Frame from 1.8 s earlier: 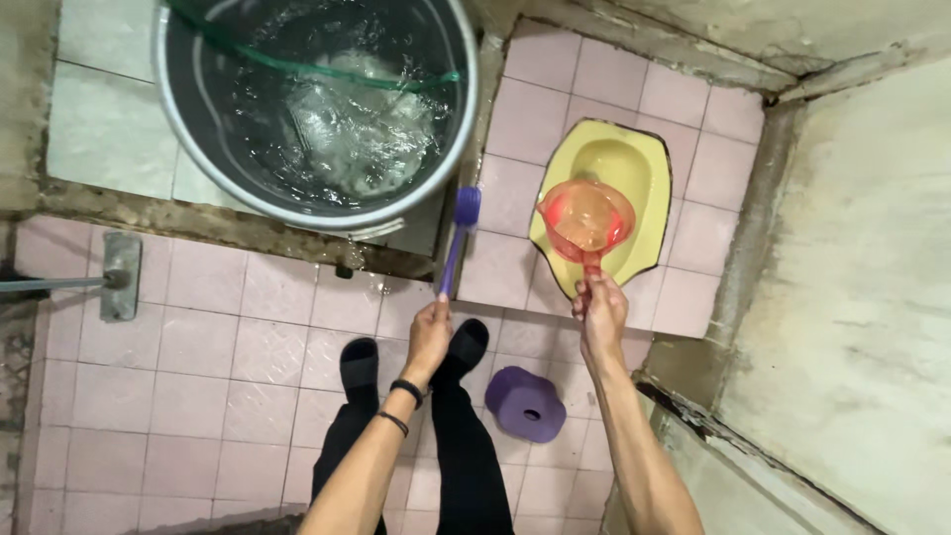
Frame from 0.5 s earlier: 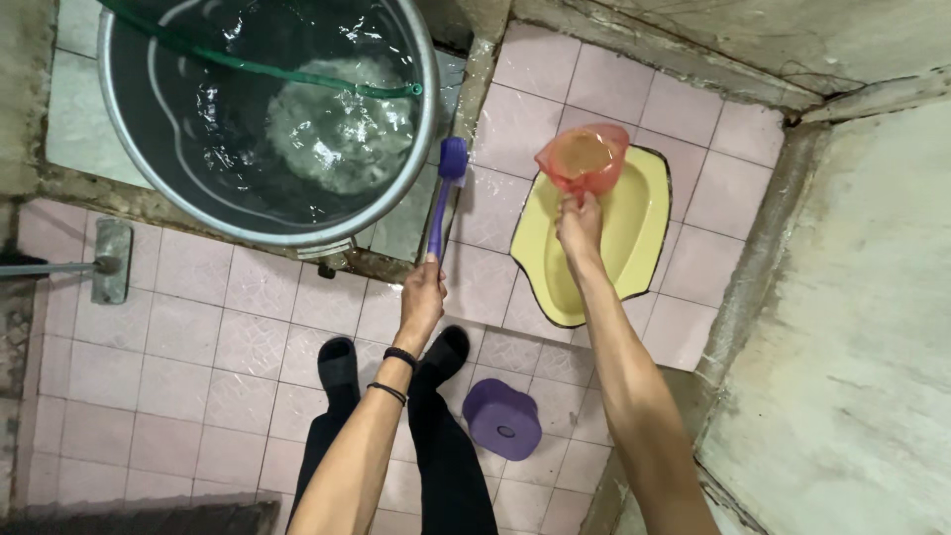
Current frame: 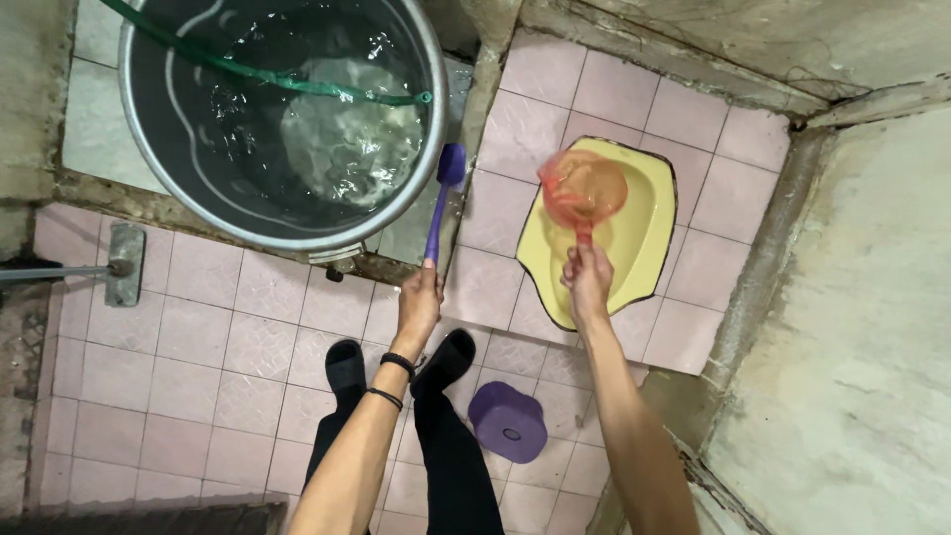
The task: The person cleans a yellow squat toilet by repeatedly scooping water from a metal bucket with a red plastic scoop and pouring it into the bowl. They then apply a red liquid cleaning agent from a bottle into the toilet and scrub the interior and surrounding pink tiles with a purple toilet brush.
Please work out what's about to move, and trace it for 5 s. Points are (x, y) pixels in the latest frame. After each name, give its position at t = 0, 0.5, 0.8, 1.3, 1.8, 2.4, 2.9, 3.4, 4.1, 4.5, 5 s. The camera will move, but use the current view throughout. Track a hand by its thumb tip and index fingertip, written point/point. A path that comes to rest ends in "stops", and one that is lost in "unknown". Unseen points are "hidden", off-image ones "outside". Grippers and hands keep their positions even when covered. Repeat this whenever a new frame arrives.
red plastic scoop: (584, 192) (599, 271) (600, 300) (675, 387) (787, 364) (639, 394) (599, 249) (371, 157) (347, 134) (336, 106) (336, 106)
purple toilet brush: (440, 205) (491, 227) (528, 250) (613, 267) (669, 270) (591, 265) (452, 253) (371, 287) (357, 284) (399, 279) (551, 378)
left hand: (428, 260)/(438, 289) (471, 278)/(477, 308) (506, 296)/(508, 324) (583, 308)/(574, 334) (637, 307)/(624, 333) (560, 312)/(556, 340) (430, 307)/(436, 334) (358, 329)/(372, 350) (340, 325)/(353, 347) (378, 324)/(382, 348) (524, 411)/(503, 411)
right hand: (585, 241)/(577, 251) (588, 317)/(581, 321) (599, 355)/(591, 356) (661, 399)/(660, 398) (724, 386)/(748, 381) (609, 427)/(621, 420) (564, 332)/(559, 324) (362, 243)/(367, 229) (352, 207)/(376, 181) (453, 309)/(459, 295) (537, 425)/(553, 396)

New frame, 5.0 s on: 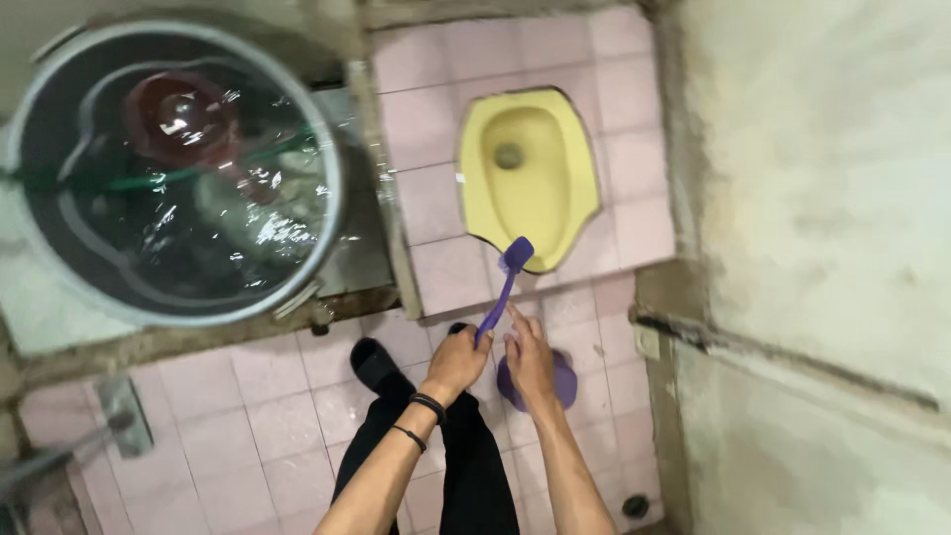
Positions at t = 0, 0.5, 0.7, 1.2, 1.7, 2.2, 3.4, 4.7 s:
purple toilet brush: (502, 293) (709, 364) (761, 382) (810, 383) (811, 366) (842, 331) (614, 241) (614, 241)
left hand: (491, 331)/(478, 343) (651, 371)/(635, 363) (714, 382)/(705, 372) (755, 379)/(747, 370) (767, 373)/(762, 361) (721, 353)/(718, 339) (658, 338)/(652, 327) outside
right hand: (510, 338)/(509, 305) (649, 375)/(659, 356) (685, 381)/(701, 372) (714, 385)/(734, 373) (708, 379)/(715, 372) (752, 337)/(742, 350) (713, 363)/(709, 362) outside

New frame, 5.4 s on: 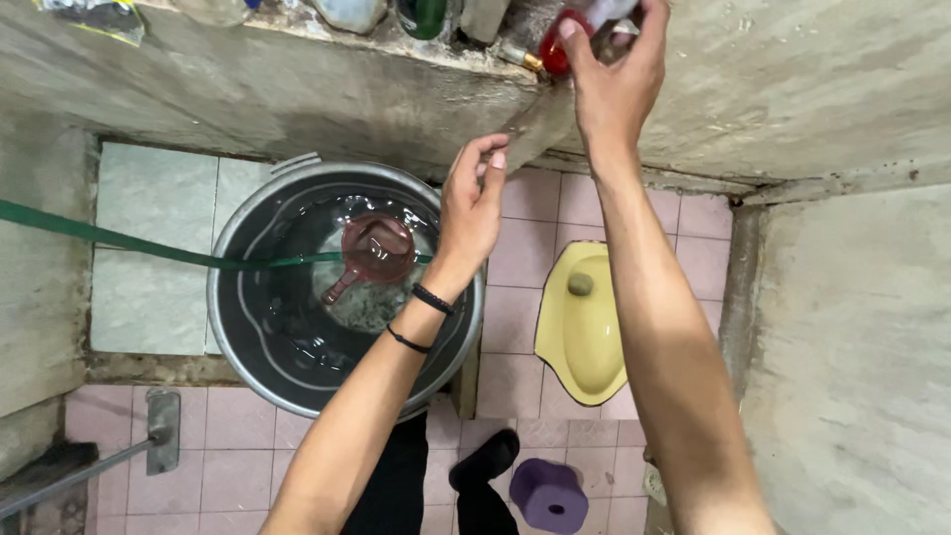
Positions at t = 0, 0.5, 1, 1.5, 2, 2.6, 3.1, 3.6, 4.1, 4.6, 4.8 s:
bottle of red cleaner: (587, 27) (687, 45) (663, 246) (624, 256) (623, 237) (626, 224) stops
left hand: (500, 154)/(503, 140) (490, 185)/(491, 172) (506, 291)/(504, 282) (511, 343)/(506, 334) (515, 329)/(511, 320) (527, 306)/(522, 299) (521, 305)/(517, 297) (517, 305)/(513, 297) (521, 302)/(517, 294) (529, 292)/(525, 280) (529, 292)/(525, 281)
right hand: (570, 27)/(624, 1) (654, 52)/(747, 26) (641, 252)/(676, 230) (610, 274)/(633, 245) (611, 258)/(632, 229) (614, 245)/(634, 217) stops

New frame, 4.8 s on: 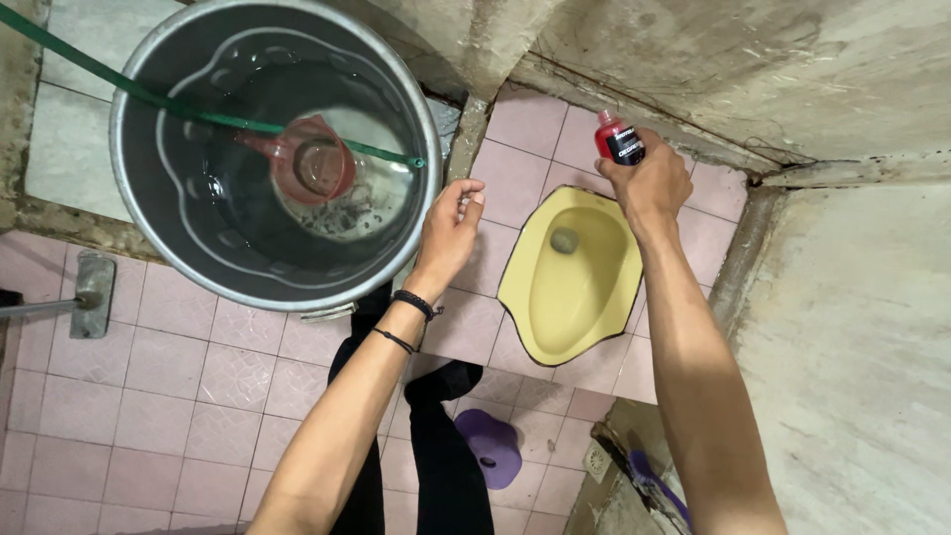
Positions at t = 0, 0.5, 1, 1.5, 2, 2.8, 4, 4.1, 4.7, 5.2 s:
bottle of red cleaner: (620, 141) (623, 145) (621, 171) (611, 204) (642, 167) (673, 135) (609, 298) (601, 308) (571, 366) (548, 418)
left hand: (479, 199)/(479, 186) (476, 203)/(476, 191) (475, 217)/(475, 208) (479, 229)/(480, 218) (499, 205)/(499, 195) (498, 188)/(498, 179) (470, 300)/(471, 288) (460, 310)/(462, 299) (424, 365)/(427, 354) (415, 401)/(418, 388)
right hand: (598, 165)/(627, 134) (600, 168)/(628, 140) (600, 196)/(631, 167) (589, 227)/(621, 196) (620, 190)/(650, 166) (645, 147)/(686, 120) (591, 323)/(618, 282) (584, 333)/(608, 294) (550, 389)/(581, 354) (527, 442)/(559, 406)

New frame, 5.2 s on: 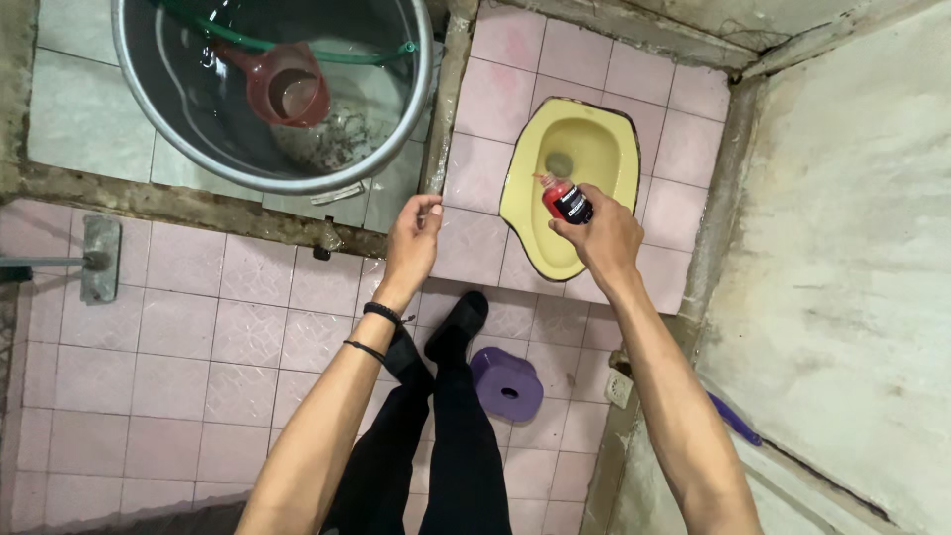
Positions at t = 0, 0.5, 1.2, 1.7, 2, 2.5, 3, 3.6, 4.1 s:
bottle of red cleaner: (566, 201) (552, 236) (543, 272) (541, 282) (535, 275) (536, 265) (552, 239) (562, 213) (580, 152)
left hand: (439, 208)/(440, 202) (428, 226)/(429, 219) (412, 246)/(413, 237) (416, 243)/(418, 234) (419, 238)/(422, 230) (413, 227)/(414, 220) (424, 215)/(426, 208) (429, 200)/(432, 194) (444, 149)/(443, 143)
right hand: (550, 226)/(575, 190) (536, 262)/(562, 224) (526, 297)/(552, 259) (524, 308)/(551, 270) (518, 303)/(547, 264) (515, 289)/(544, 254) (528, 255)/(562, 223) (540, 222)/(572, 191) (559, 163)/(593, 125)

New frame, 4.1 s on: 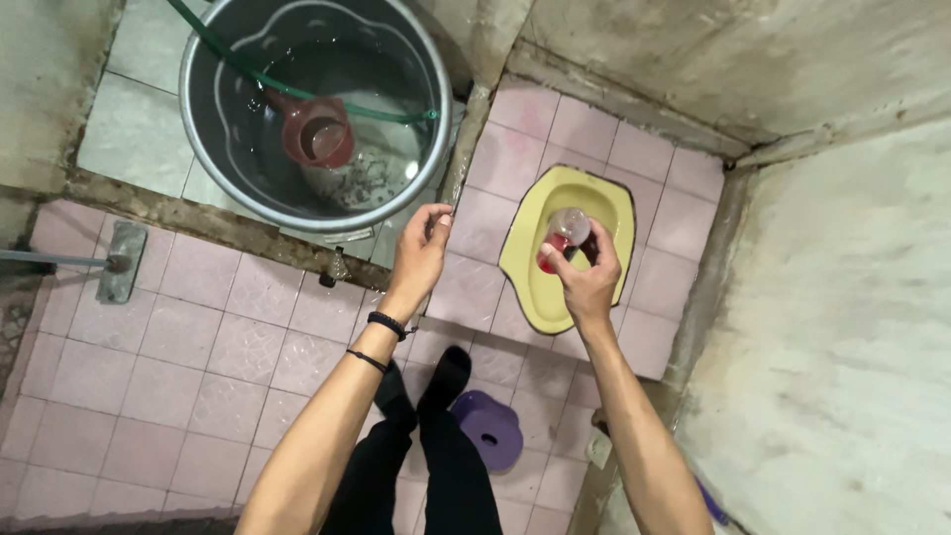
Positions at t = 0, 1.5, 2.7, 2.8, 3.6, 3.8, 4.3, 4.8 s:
purple toilet brush: (712, 504) (712, 504) (712, 504) (712, 504) (712, 504) (793, 512) (771, 507) (759, 437)
bottle of red cleaner: (566, 238) outside outside outside hidden hidden hidden hidden
left hand: (448, 220)/(448, 214) outside outside (555, 45)/(555, 44) (693, 437)/(692, 430) (674, 434)/(672, 428) (643, 415)/(638, 409) (626, 355)/(620, 349)
right hand: (545, 246)/(579, 218) outside outside (648, 115)/(679, 105) (687, 516)/(706, 508) outside/(711, 523) outside/(706, 534) (681, 485)/(685, 484)

